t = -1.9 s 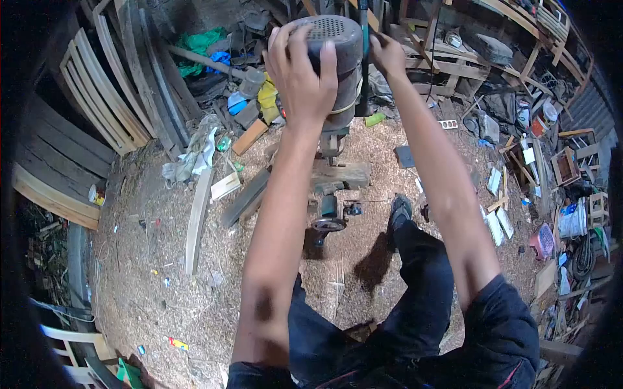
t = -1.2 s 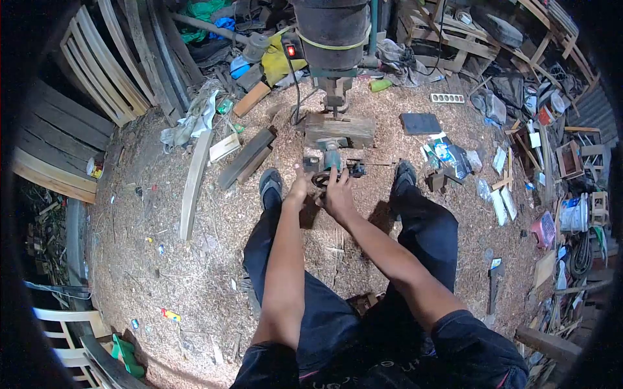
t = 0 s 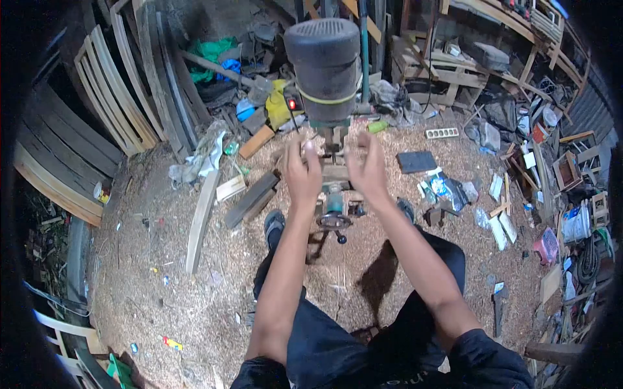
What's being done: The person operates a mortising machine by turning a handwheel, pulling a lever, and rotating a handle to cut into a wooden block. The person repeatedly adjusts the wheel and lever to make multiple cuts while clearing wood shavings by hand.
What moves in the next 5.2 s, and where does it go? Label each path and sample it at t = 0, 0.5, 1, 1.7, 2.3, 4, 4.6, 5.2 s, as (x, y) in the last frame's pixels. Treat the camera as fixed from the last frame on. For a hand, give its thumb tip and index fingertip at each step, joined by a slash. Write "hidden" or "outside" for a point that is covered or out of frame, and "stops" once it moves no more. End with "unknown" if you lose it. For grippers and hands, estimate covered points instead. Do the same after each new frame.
long teal feed lever with black grip: (364, 49) (364, 49) (364, 46) (372, 57) (373, 69) (367, 59) (363, 50) (367, 64)
left hand: (308, 144)/(303, 136) (324, 9)/(316, 5) (325, 13)/(318, 11) (325, 25)/(321, 26) (325, 30)/(321, 29) (323, 19)/(318, 19) (323, 13)/(320, 15) (310, 192)/(298, 181)
right hand: (349, 154)/(363, 133) outside outside outside/(367, 0) (384, 3)/(371, 14) (371, 12)/(367, 21) (361, 31)/(366, 33) (334, 232)/(351, 199)

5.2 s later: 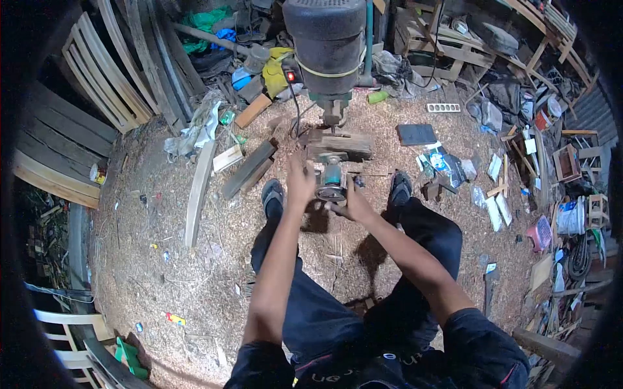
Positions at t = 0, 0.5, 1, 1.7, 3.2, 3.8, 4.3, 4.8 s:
long teal feed lever with black grip: (369, 37) (369, 37) (369, 37) (369, 37) (378, 39) (389, 61) (390, 88) (388, 56)
metal crank handle with black ball knob: (334, 206) (337, 204) (342, 206) stops
left hand: (309, 165)/(296, 154) (326, 204)/(315, 179) (328, 203)/(318, 180) outside (322, 8)/(327, 6) (324, 16)/(328, 14) (324, 19)/(330, 17) (323, 14)/(327, 14)
right hand: (332, 205)/(349, 172) (333, 210)/(347, 182) (344, 211)/(346, 182) outside outside (402, 15)/(389, 32) (406, 69)/(391, 83) (407, 33)/(390, 25)

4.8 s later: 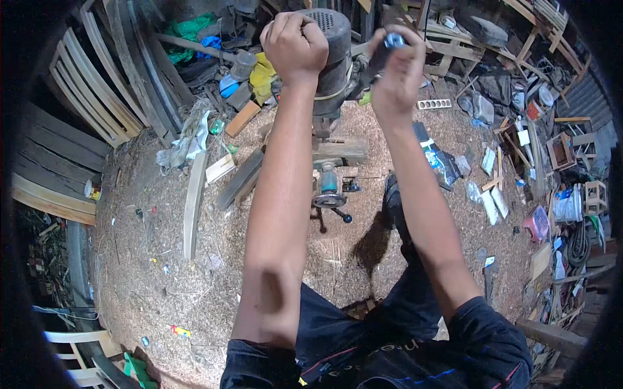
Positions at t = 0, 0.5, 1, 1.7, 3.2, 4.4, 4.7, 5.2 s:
long teal feed lever with black grip: (377, 64) (359, 18) (355, 22) (356, 40) (356, 40) (359, 18) (362, 29) (364, 40)
left hand: (307, 24)/(311, 23) outside outside (320, 197)/(312, 184) (324, 214)/(318, 191) outside (321, 7)/(319, 4) (322, 11)/(321, 10)
right hand: (397, 44)/(378, 34) outside outside (338, 210)/(352, 189) (342, 215)/(353, 218) outside outside outside

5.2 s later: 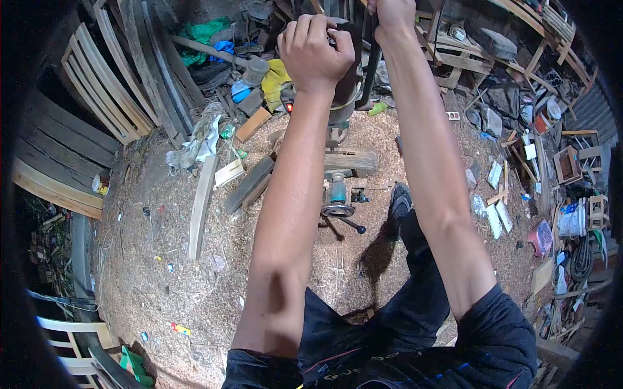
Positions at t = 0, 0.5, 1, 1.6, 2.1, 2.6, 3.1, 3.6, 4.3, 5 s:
long teal feed lever with black grip: (374, 56) (378, 72) (383, 116) (383, 54) (366, 29) (364, 35) (366, 55) stops
left hand: (333, 29)/(332, 27) (334, 35)/(332, 30) (337, 43)/(336, 36) (332, 34)/(329, 30) (328, 17)/(328, 15) (333, 16)/(331, 12) (333, 228)/(325, 201) (342, 230)/(333, 201) (317, 169)/(316, 159) (319, 24)/(321, 9)
right hand: outside (394, 20)/(375, 30) (394, 112)/(385, 127) (380, 62)/(396, 42) (368, 14)/(370, 3) (367, 49)/(370, 35) (353, 252)/(360, 226) (359, 253)/(367, 223) (367, 168)/(380, 137) outside

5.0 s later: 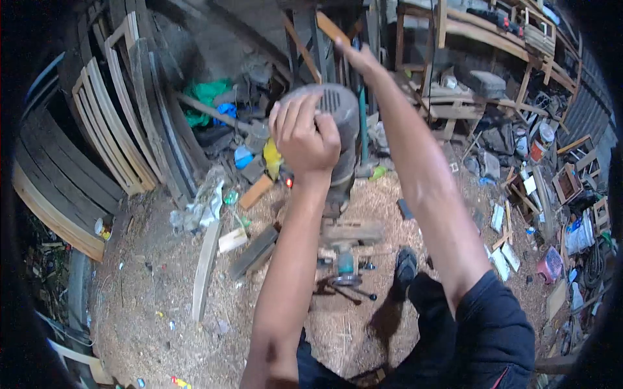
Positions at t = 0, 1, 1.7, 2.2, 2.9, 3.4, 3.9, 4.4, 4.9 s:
long teal feed lever with black grip: (362, 107) (371, 139) (382, 167) (384, 205) (370, 137) (363, 102) (363, 123) stops
left hand: (317, 113)/(318, 94) (319, 127)/(326, 121) (324, 133)/(328, 130) (324, 140)/(331, 134) (321, 127)/(327, 121) (318, 117)/(322, 115) (310, 237)/(299, 223) (345, 304)/(337, 277) (351, 305)/(340, 277)
right hand: (336, 45)/(362, 45) (378, 47)/(369, 69) (394, 139)/(382, 163) (396, 229)/(383, 236) (421, 100)/(401, 97) (372, 100)/(366, 67) (380, 175)/(393, 157) (365, 317)/(371, 292) (365, 318)/(372, 291)

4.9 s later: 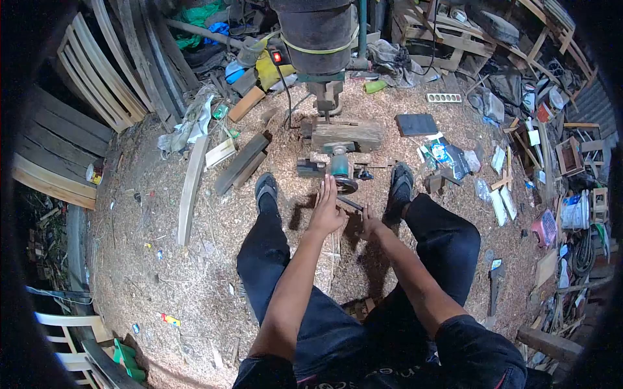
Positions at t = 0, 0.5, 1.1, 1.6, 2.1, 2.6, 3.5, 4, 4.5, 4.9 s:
long teal feed lever with black grip: (363, 29) (363, 29) (363, 29) (363, 29) (363, 29) (372, 21) (374, 37) (374, 31) (374, 25) (373, 24)
left hand: (341, 211)/(330, 176) (335, 204)/(329, 175) (312, 211)/(310, 190) (286, 65)/(273, 39) outside outside outside unknown
right hand: (357, 236)/(365, 205) (359, 223)/(367, 198) (385, 179)/(394, 160) (433, 64)/(429, 58) outside outside outside unknown

